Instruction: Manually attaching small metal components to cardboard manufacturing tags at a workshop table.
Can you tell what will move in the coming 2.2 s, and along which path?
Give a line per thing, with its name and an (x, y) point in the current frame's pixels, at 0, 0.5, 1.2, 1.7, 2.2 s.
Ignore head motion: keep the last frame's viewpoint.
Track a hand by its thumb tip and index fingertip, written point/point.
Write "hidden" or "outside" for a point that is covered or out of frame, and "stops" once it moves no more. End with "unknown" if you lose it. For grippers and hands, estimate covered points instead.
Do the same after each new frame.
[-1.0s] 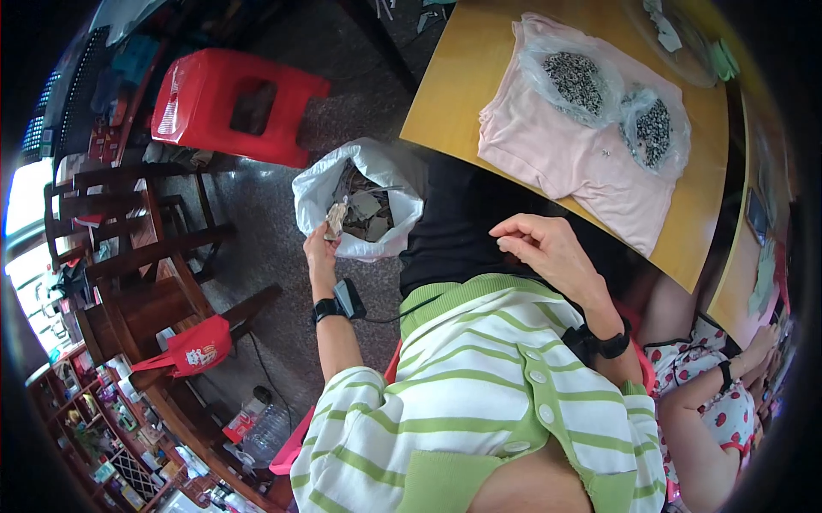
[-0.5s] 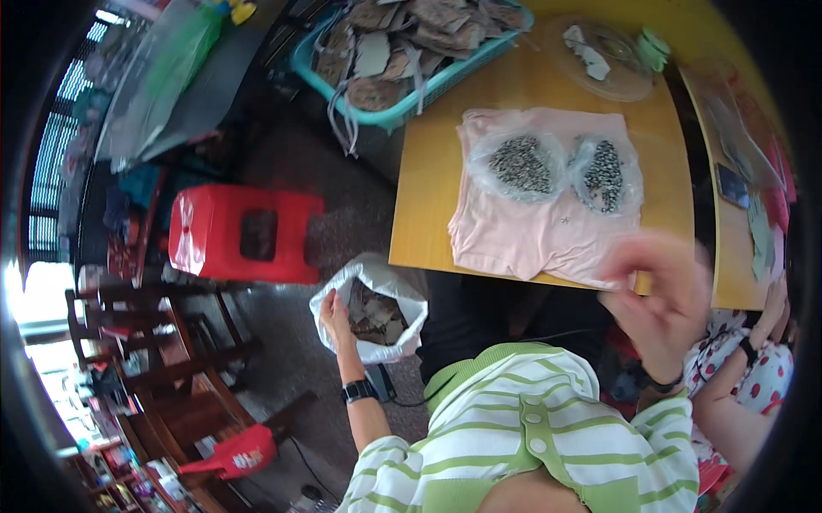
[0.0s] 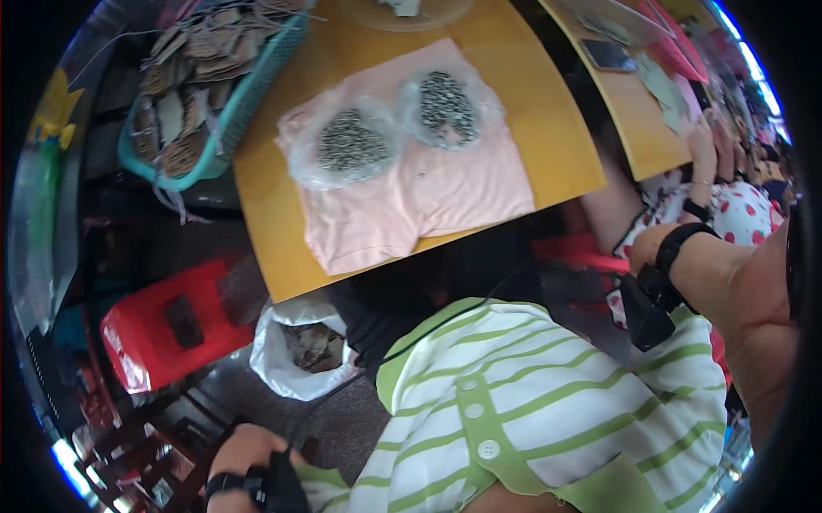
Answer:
left hand: (143, 447)/(138, 461) (167, 348)/(151, 360) (105, 293)/(84, 287) (56, 301)/(37, 284) unknown

